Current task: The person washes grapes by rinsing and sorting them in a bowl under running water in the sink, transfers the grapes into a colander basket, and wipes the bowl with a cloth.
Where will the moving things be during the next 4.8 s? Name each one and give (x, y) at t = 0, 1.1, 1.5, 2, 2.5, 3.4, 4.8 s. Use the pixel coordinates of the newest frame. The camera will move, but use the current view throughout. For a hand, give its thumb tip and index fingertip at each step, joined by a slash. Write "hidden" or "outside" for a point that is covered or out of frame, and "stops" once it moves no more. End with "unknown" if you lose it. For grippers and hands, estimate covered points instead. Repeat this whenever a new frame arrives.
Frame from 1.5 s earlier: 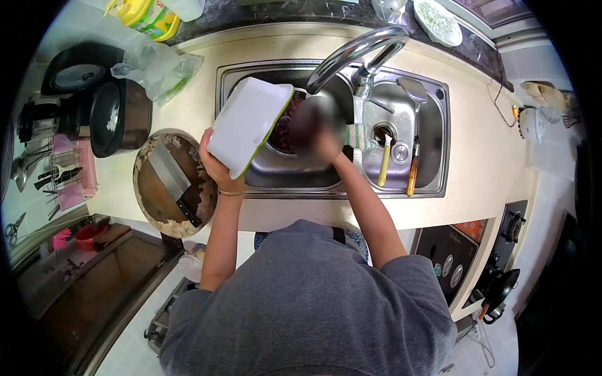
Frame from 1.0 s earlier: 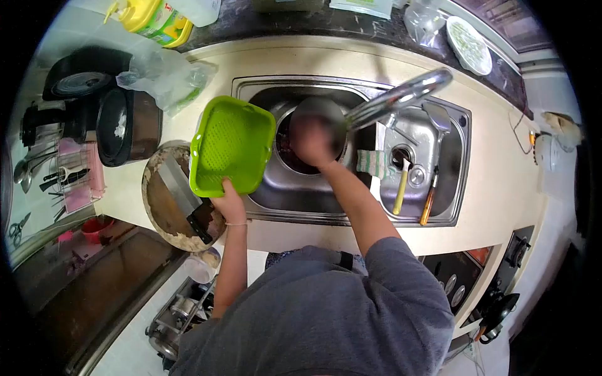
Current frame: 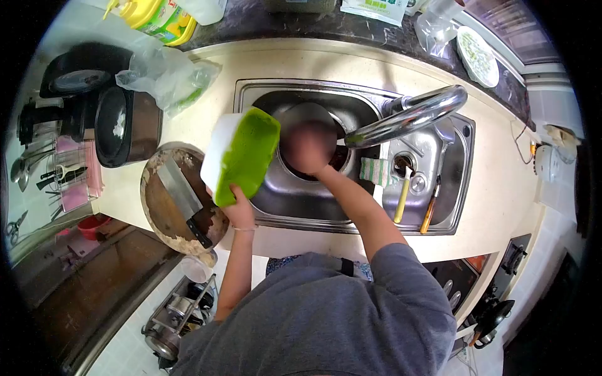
green colander basket with white outer tub: (242, 156) (249, 165) (252, 163) (250, 163) (247, 169) (251, 165) (270, 162)
heap of dark red grapes: (305, 150) (311, 145) (313, 148) (313, 148) (314, 144) (315, 146) (284, 160)
left hand: (235, 184)/(216, 178) (238, 189)/(213, 186) (237, 188)/(232, 183) (238, 188)/(212, 184) (233, 192)/(230, 188) (238, 188)/(233, 184) (266, 188)/(260, 179)
right hand: (295, 149)/(296, 132) (299, 163)/(295, 140) (312, 146)/(314, 134) (392, 151)/(403, 155) (295, 161)/(293, 136) (298, 162)/(293, 136) (306, 146)/(295, 132)

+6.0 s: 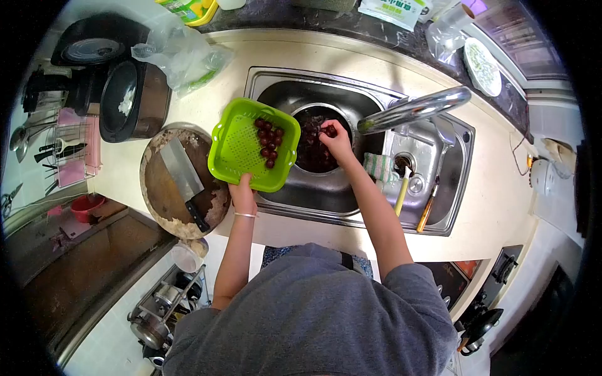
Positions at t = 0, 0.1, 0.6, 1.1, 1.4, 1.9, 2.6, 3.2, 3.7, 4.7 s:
green colander basket with white outer tub: (254, 145) (260, 145) (284, 151) (266, 156) (263, 160) (269, 162) (288, 160) (285, 149) (256, 155) (267, 152)
heap of dark red grapes: (269, 141) (274, 142) (284, 157) (276, 154) (271, 161) (274, 167) (284, 168) (283, 150) (260, 151) (269, 153)
left hand: (249, 173)/(240, 164) (251, 171)/(241, 162) (276, 178)/(270, 165) (253, 184)/(253, 172) (251, 186)/(252, 177) (255, 189)/(254, 178) (277, 185)/(276, 174) (272, 178)/(268, 167) (247, 182)/(247, 175) (261, 179)/(255, 174)
right hand: (319, 136)/(323, 130) (317, 133)/(321, 126) (297, 149)/(290, 124) (308, 147)/(308, 122) (313, 152)/(308, 132) (318, 138)/(319, 131) (291, 155)/(288, 132) (341, 112)/(335, 106) (306, 153)/(312, 130) (323, 132)/(325, 131)

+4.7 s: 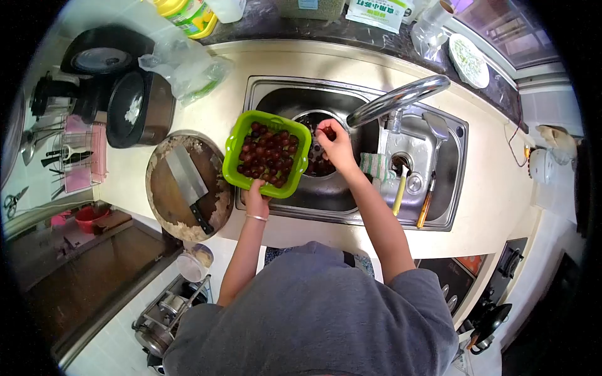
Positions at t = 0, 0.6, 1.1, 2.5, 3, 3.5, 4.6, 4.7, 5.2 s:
green colander basket with white outer tub: (267, 154) (276, 156) (260, 162) (280, 160) (264, 159) (256, 158) (268, 159) (271, 161) (276, 160)
left hand: (262, 180)/(256, 176) (270, 185)/(266, 175) (252, 188)/(252, 178) (272, 183)/(266, 171) (257, 185)/(257, 181) (250, 185)/(250, 175) (259, 184)/(256, 180) stops
right hand: (318, 133)/(320, 131) (313, 131)/(308, 117) (310, 143)/(314, 125) (287, 158)/(286, 138) (329, 134)/(330, 127) (304, 162)/(305, 146) (316, 132)/(315, 132) (295, 140)/(295, 138) (330, 121)/(325, 118)

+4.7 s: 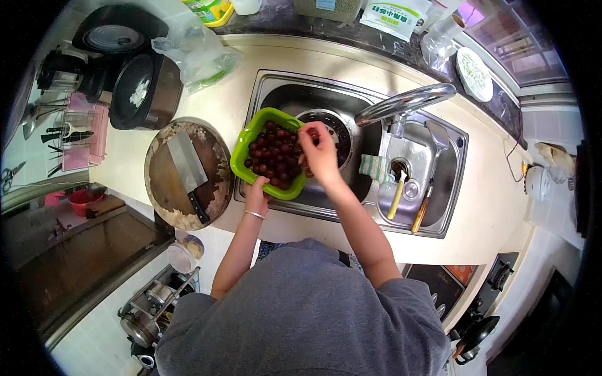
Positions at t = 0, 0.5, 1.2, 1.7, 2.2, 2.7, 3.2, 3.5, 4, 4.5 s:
green colander basket with white outer tub: (274, 154) (279, 154) (267, 146) (266, 144) (286, 151) (307, 163) (311, 164) (312, 163) (311, 165) (292, 154)
heap of dark red grapes: (275, 155) (278, 154) (268, 144) (268, 141) (286, 150) (305, 162) (307, 165) (309, 164) (307, 166) (291, 155)
left hand: (264, 177)/(262, 172) (264, 177)/(259, 171) (253, 171)/(251, 162) (251, 170)/(248, 160) (274, 175)/(270, 167) (292, 185)/(291, 173) (293, 185)/(292, 170) (294, 184)/(291, 167) (292, 185)/(289, 171) (276, 179)/(274, 167)
right hand: (302, 134)/(302, 132) (336, 119)/(332, 117) (310, 159)/(309, 143) (315, 147)/(316, 142) (323, 147)/(329, 141) (318, 144)/(312, 135) (311, 136)/(312, 128) (318, 138)/(315, 131) (320, 141)/(317, 135) (341, 113)/(340, 110)

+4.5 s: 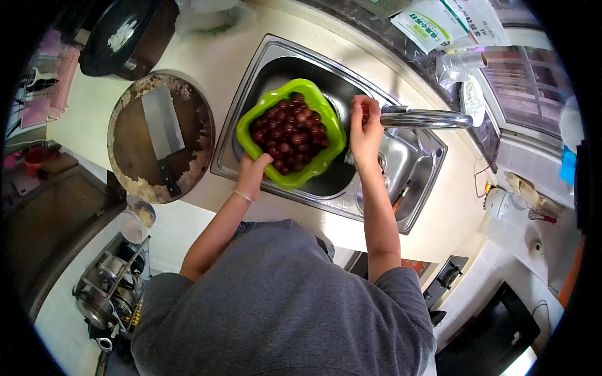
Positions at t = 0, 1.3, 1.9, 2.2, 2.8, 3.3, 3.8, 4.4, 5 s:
green colander basket with white outer tub: (291, 133) (255, 121) (270, 132) (254, 123) (245, 120) (250, 123) (257, 119) (271, 125) (248, 111)
heap of dark red grapes: (290, 133) (256, 121) (264, 133) (256, 121) (247, 119) (252, 121) (259, 119) (270, 120) (252, 110)
left hand: (270, 158)/(267, 144) (239, 149)/(236, 137) (253, 156)/(251, 143) (237, 152)/(235, 138) (229, 150)/(228, 136) (232, 152)/(232, 139) (240, 147)/(239, 135) (257, 152)/(252, 135) (233, 141)/(233, 128)
right hand: (358, 105)/(358, 101) (305, 128)/(308, 123) (288, 122)/(289, 112) (315, 113)/(316, 105) (294, 145)/(293, 134) (292, 146)/(292, 142) (299, 135)/(300, 134) (276, 137)/(275, 118) (311, 114)/(314, 105)

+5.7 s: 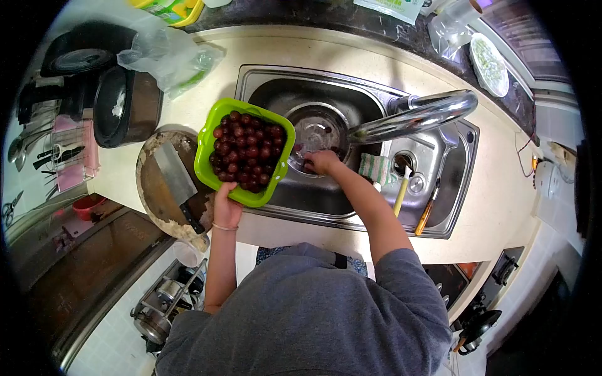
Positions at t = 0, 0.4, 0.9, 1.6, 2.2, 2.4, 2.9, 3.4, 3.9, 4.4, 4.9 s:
green colander basket with white outer tub: (245, 152) (241, 155) (257, 159) (231, 157) (236, 157) (233, 159) (235, 158) (253, 167) (259, 179) (237, 188) (169, 231)
heap of dark red grapes: (247, 150) (243, 154) (255, 161) (234, 155) (239, 156) (236, 158) (238, 156) (254, 168) (260, 180) (239, 189) (171, 230)
single dark red grape: hidden hidden hidden hidden hidden hidden (318, 143) (327, 182) (327, 194) (304, 259) (315, 168)
left hand: (233, 184)/(233, 169) (230, 186)/(231, 172) (248, 191)/(246, 173) (220, 190)/(221, 174) (225, 189)/(225, 174) (224, 191)/(225, 177) (224, 189)/(224, 176) (240, 197)/(240, 185) (250, 210)/(248, 193) (228, 220)/(229, 205) (175, 257)/(175, 242)
right hand: (308, 167)/(307, 159) (309, 144)/(312, 139) (268, 160)/(266, 139) (304, 133)/(303, 130) (313, 142)/(311, 138) (321, 128)/(321, 124) (314, 127)/(313, 127) (319, 156)/(309, 146) (338, 178)/(321, 180) (310, 270)/(298, 234) (317, 173)/(311, 162)

